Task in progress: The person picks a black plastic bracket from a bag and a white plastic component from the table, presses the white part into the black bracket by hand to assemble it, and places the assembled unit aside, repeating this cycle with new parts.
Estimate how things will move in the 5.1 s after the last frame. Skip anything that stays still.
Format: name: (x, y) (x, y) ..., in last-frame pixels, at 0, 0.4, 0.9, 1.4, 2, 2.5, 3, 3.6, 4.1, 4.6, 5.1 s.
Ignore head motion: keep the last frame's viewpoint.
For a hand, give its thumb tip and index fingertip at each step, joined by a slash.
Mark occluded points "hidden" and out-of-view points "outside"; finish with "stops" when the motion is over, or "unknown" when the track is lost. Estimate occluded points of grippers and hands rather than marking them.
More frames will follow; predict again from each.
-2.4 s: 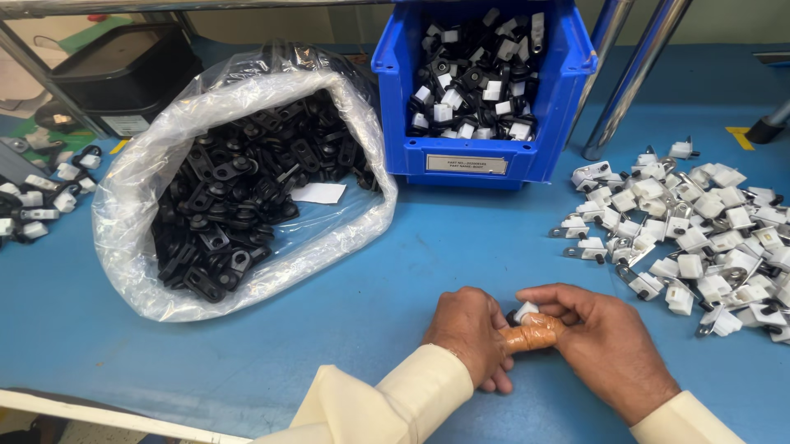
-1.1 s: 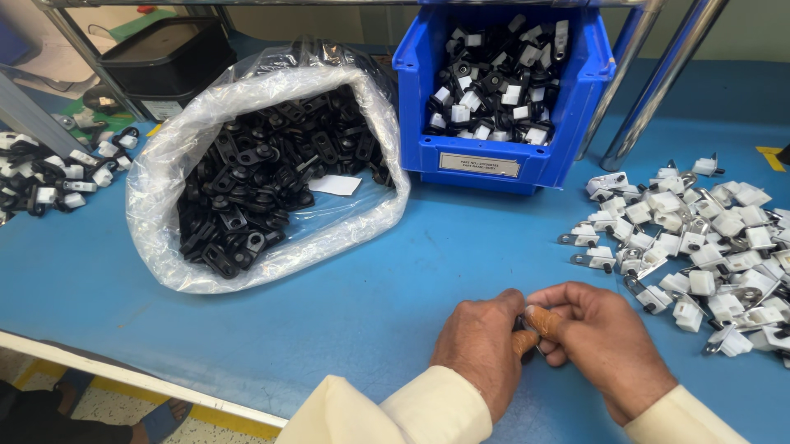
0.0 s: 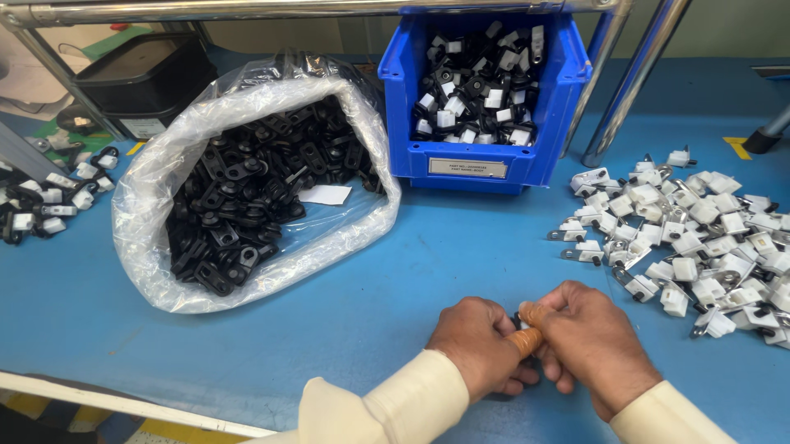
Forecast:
black plastic bracket: (520, 324) (486, 322) (475, 327) (455, 313) (485, 306) (496, 308) (499, 308) (495, 313) (506, 328) (535, 333) (535, 317)
white plastic component with metal tab: (525, 324) (494, 321) (479, 322) (460, 310) (489, 305) (500, 305) (500, 304) (496, 308) (520, 336) (535, 335) (536, 314)
left hand: (540, 332)/(516, 348) (492, 338)/(476, 320) (492, 339)/(478, 317) (471, 324)/(465, 299) (496, 321)/(487, 297) (508, 321)/(491, 293) (514, 319)/(490, 296) (510, 328)/(487, 308) (516, 326)/(509, 316) (522, 325)/(517, 327) (530, 316)/(519, 327)
right hand: (524, 303)/(537, 319) (532, 293)/(527, 323) (497, 325)/(493, 346) (483, 325)/(479, 311) (515, 308)/(508, 323) (530, 305)/(514, 325) (538, 313)/(527, 334) (534, 323)/(525, 343) (536, 321)/(526, 327) (551, 318)/(538, 332) (570, 305)/(547, 326)

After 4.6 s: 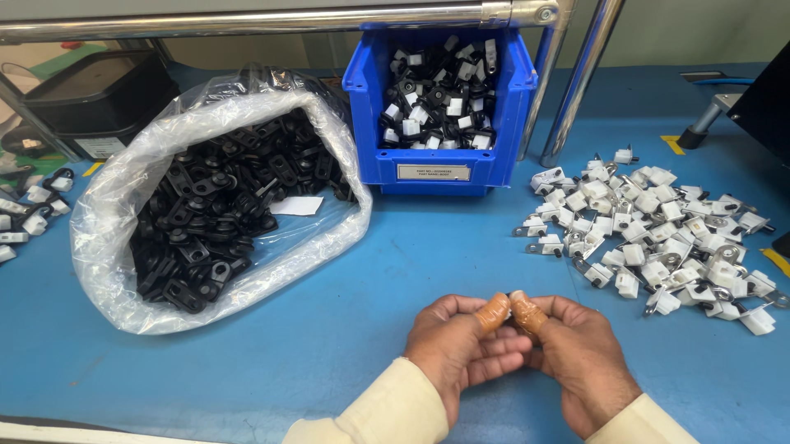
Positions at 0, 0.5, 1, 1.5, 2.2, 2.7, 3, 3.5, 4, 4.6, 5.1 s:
black plastic bracket: (509, 313) (508, 298) (496, 293) (490, 291) (498, 302) (510, 309) (530, 327) (490, 363) hidden hidden hidden
white plastic component with metal tab: (509, 314) (508, 296) (497, 295) (490, 289) (497, 307) (510, 312) (529, 327) (492, 354) hidden hidden hidden
left hand: (496, 306)/(492, 309) (502, 297)/(493, 309) (491, 287)/(487, 305) (488, 285)/(480, 304) (495, 316)/(488, 307) (508, 324)/(504, 326) (539, 352)/(517, 317) (455, 343)/(452, 342) (353, 323)/(356, 321) (215, 205)/(205, 177) (227, 183)/(241, 209)
right hand: (522, 298)/(512, 313) (538, 285)/(520, 307) (521, 293)/(508, 313) (524, 303)/(497, 312) (527, 291)/(517, 293) (537, 323)/(533, 310) (554, 315)/(542, 309) (498, 328)/(489, 322) (449, 280)/(445, 277) (414, 311)/(420, 307) (389, 313)/(394, 305)

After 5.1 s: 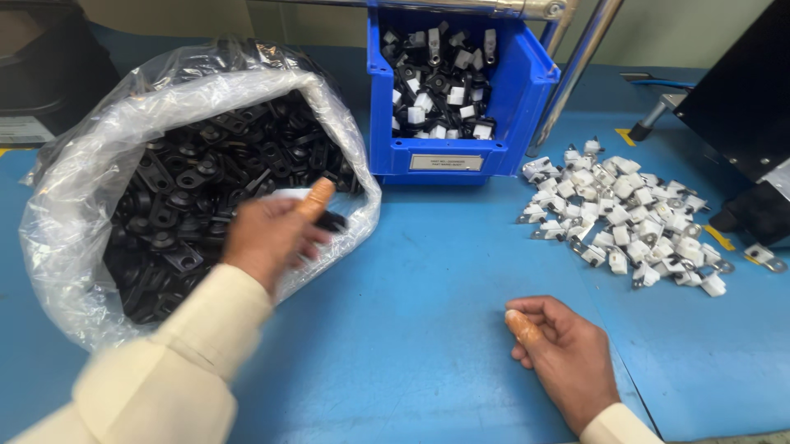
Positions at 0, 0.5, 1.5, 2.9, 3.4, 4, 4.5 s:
black plastic bracket: (327, 221) (482, 288) (481, 293) (522, 302) (522, 301) (509, 302) (520, 302)
white plastic component with metal tab: (532, 215) (532, 215) (512, 264) (505, 301) (497, 312) (489, 329) (489, 313)
left hand: (328, 186)/(327, 215) (473, 264)/(468, 278) (477, 286)/(465, 278) (510, 286)/(495, 289) (504, 289)/(498, 309) (502, 286)/(502, 303) (513, 291)/(494, 297)
right hand: (509, 318)/(503, 308) (492, 302)/(486, 295) (530, 251)/(517, 221) (526, 290)/(530, 276) (521, 296)/(533, 278) (529, 314)/(521, 286) (522, 305)/(517, 278)

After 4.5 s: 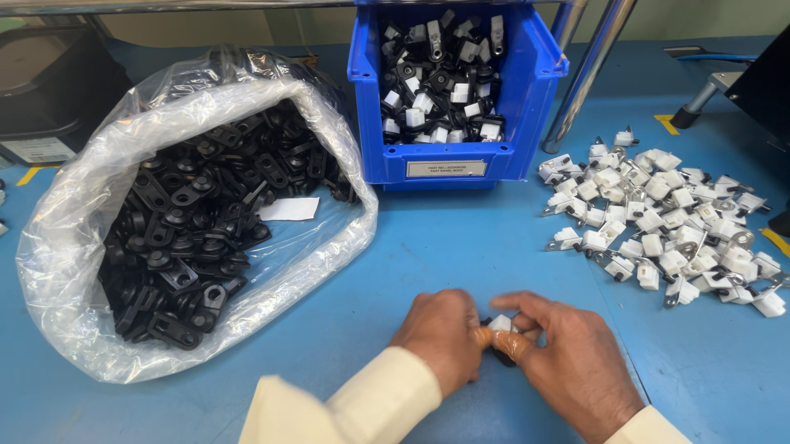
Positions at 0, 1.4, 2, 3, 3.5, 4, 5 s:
black plastic bracket: (500, 345) (506, 339) (504, 330) (496, 326) (500, 338) (493, 331) (480, 330)
white plastic component with metal tab: (500, 326) (510, 319) (515, 328) (504, 326) (496, 323) (494, 326) (475, 324)
left hand: (488, 335)/(468, 341) (511, 348)/(497, 320) (519, 357)/(486, 327) (513, 338)/(495, 344) (494, 345)/(485, 311) (499, 348)/(487, 319) (481, 341)/(468, 311)
right hand: (505, 347)/(503, 313) (506, 324)/(503, 298) (515, 307)/(515, 321) (506, 312)/(508, 320) (517, 310)/(510, 330) (515, 313)/(510, 334) (515, 327)/(503, 325)

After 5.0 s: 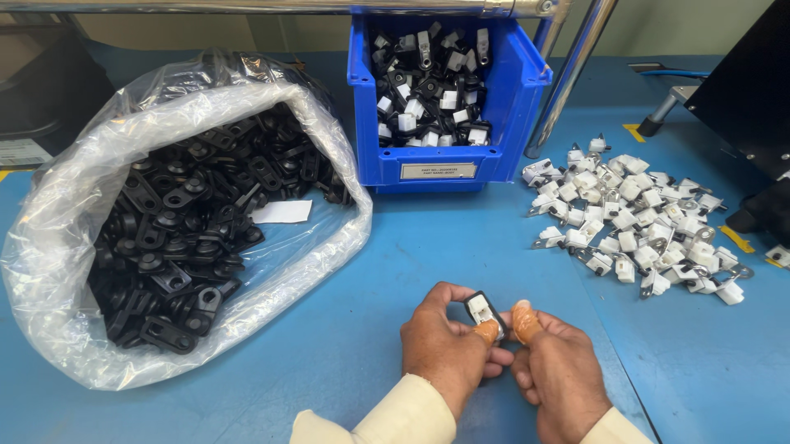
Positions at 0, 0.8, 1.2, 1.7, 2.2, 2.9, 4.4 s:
black plastic bracket: (486, 316) (471, 333) (488, 332) (504, 324) (504, 329) (503, 320) (492, 302)
white plastic component with metal tab: (481, 311) (471, 336) (488, 336) (508, 324) (506, 331) (506, 318) (493, 300)
left hand: (491, 324)/(476, 298) (489, 351)/(461, 330) (494, 344)/(487, 335) (503, 335)/(502, 338) (515, 341)/(504, 345) (511, 327)/(502, 339) (493, 301)/(484, 315)
right hand: (517, 313)/(505, 313) (494, 324)/(489, 342) (514, 314)/(500, 320) (522, 314)/(512, 331) (522, 315)/(515, 335) (521, 317)/(513, 335) (531, 309)/(521, 300)

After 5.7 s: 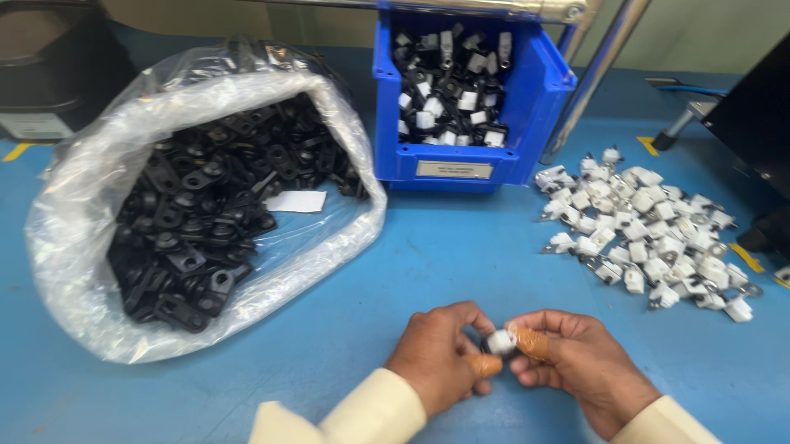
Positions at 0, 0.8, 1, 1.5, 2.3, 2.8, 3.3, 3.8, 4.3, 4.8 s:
black plastic bracket: hidden hidden hidden (244, 244) (415, 266) (428, 294) (431, 300) (441, 316) (445, 318) (471, 325)
white plastic component with metal tab: (559, 243) (559, 243) (550, 261) (536, 328) (556, 339) (552, 339) (555, 323) (550, 320) (546, 340) (539, 319)
left hand: (495, 366)/(491, 344) (292, 266)/(292, 259) (264, 206)/(266, 192) (257, 262)/(252, 246) (399, 242)/(405, 251) (424, 284)/(418, 270) (431, 293)/(428, 280) (446, 300)/(433, 298) (445, 300)/(427, 304) (464, 304)/(449, 310)
right hand: (514, 326)/(509, 334) (586, 252)/(597, 229) (547, 273)/(547, 250) (529, 341)/(525, 307) (552, 351)/(540, 324) (550, 356)/(541, 335) (557, 335)/(567, 317) (552, 322)/(559, 320) (536, 347)/(552, 323) (533, 325)/(547, 302)

